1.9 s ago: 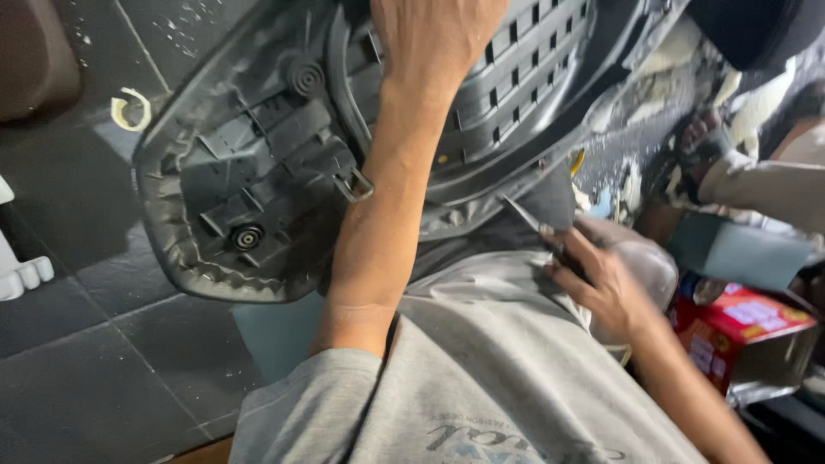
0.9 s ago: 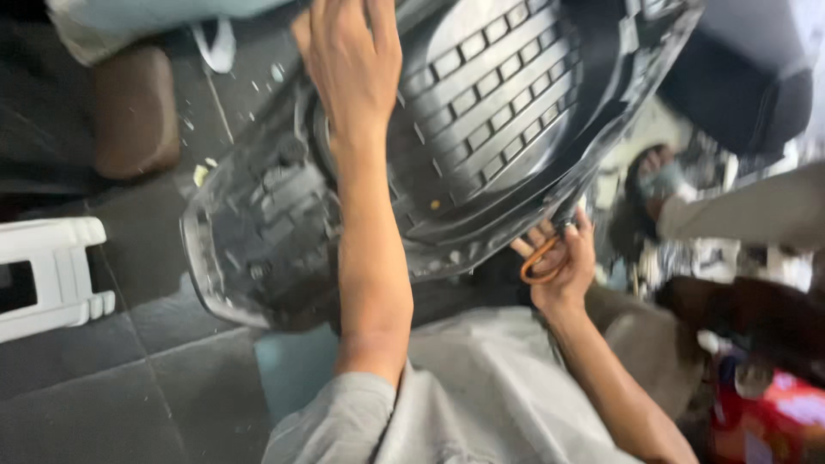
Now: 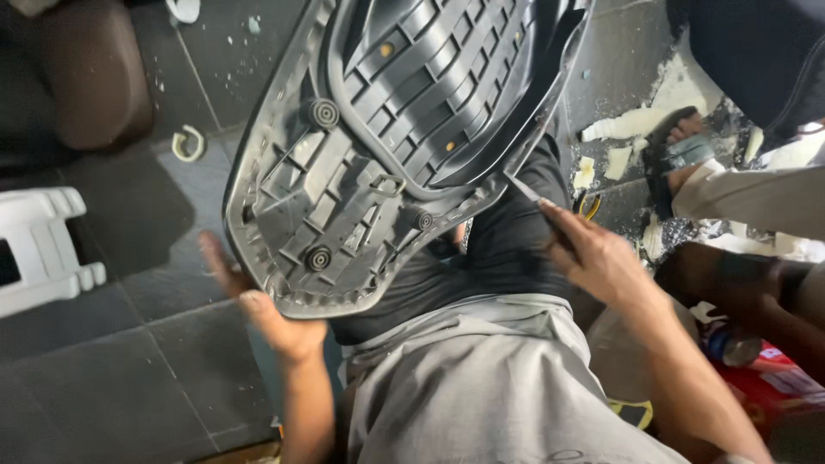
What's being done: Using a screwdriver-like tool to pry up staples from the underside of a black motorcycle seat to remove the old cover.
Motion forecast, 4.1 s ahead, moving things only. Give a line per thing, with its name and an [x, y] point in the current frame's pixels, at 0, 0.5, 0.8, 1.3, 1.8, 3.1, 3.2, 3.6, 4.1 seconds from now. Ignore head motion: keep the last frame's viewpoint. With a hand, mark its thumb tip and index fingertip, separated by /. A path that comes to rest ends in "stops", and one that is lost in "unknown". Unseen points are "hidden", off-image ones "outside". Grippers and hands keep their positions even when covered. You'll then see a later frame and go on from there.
black motorcycle seat: [432, 90] [408, 92] [410, 89] [397, 93] [396, 106] [410, 117] [398, 133] [398, 128] [383, 163]
metal staple-prying tool: [541, 206] [539, 197] [512, 208] [530, 212] [512, 230] [500, 234] [506, 252] [499, 228] [502, 246]
left hand: [249, 301]/[194, 246] [288, 293]/[283, 292] [286, 263]/[278, 271] [284, 271]/[275, 284] [283, 281]/[273, 292] [272, 292]/[265, 294] [274, 290]/[265, 297] [308, 286]/[260, 307] [262, 317]/[244, 318]
right hand: [550, 252]/[543, 207] [564, 234]/[544, 199] [510, 253]/[511, 209] [555, 277]/[540, 232] [522, 285]/[516, 243] [502, 299]/[498, 259] [518, 308]/[508, 262] [518, 288]/[502, 241] [521, 308]/[506, 268]

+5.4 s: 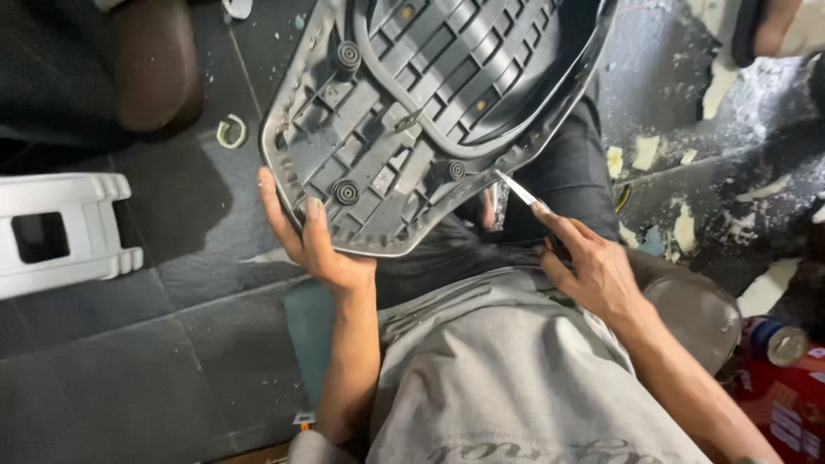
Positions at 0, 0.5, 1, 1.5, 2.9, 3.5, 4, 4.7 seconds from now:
black motorcycle seat: [454, 54] [452, 59] [448, 75] [545, 100] [544, 97] [553, 98] [549, 105] [574, 97]
metal staple-prying tool: [534, 204] [514, 212] [517, 209] [615, 209] [623, 247] [616, 267] [598, 283] [620, 282]
left hand: [334, 199]/[316, 201] [320, 205]/[309, 190] [355, 211]/[291, 196] [414, 213]/[390, 177] [440, 207]/[406, 159] [445, 210]/[413, 163] [442, 212]/[411, 167] [487, 222]/[441, 171]
right hand: [539, 261]/[533, 216] [532, 269]/[522, 229] [536, 258]/[521, 214] [616, 271]/[619, 224] [625, 304]/[618, 256] [627, 322]/[616, 277] [613, 333]/[605, 295] [619, 331]/[628, 295]

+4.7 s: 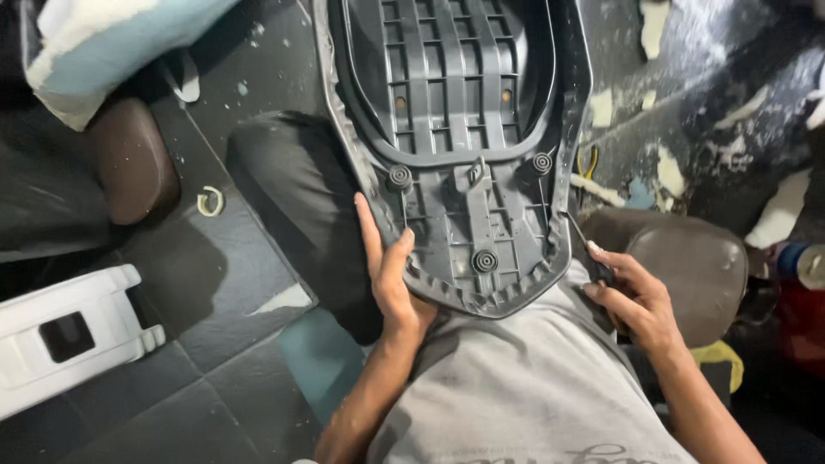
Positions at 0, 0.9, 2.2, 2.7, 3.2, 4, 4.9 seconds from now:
black motorcycle seat: [452, 84] [439, 57] [441, 46] [435, 55] [437, 57] [452, 49] [454, 50]
metal staple-prying tool: [586, 245] [576, 197] [556, 225] [572, 202] [571, 226] [601, 217] [604, 202]
left hand: [403, 222]/[355, 184] [397, 187]/[356, 157] [398, 185]/[355, 156] [402, 181]/[375, 156] [405, 182]/[368, 153] [433, 198]/[438, 176] [436, 175]/[391, 149]
right hand: [597, 295]/[597, 257] [604, 246]/[586, 204] [562, 270]/[564, 235] [599, 251]/[575, 210] [590, 283]/[580, 234] [627, 271]/[605, 224] [624, 262]/[600, 219]

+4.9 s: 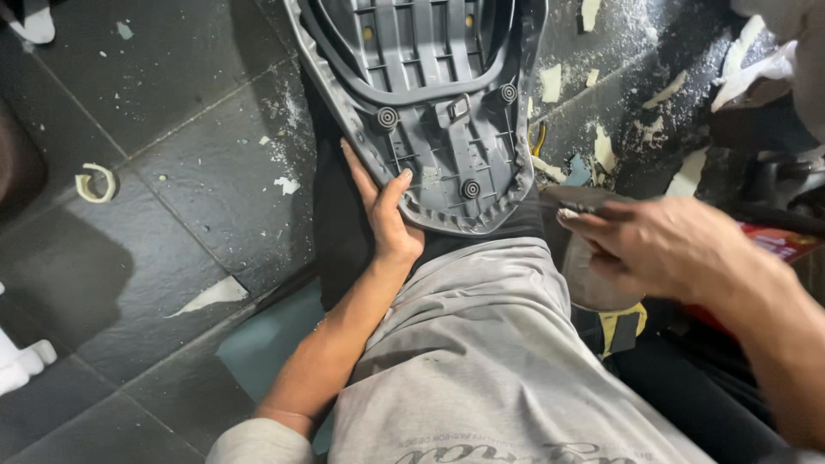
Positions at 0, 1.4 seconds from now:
left hand: [404, 181]/[345, 146] [402, 173]/[375, 141]
right hand: [595, 265]/[569, 220] [587, 258]/[581, 231]

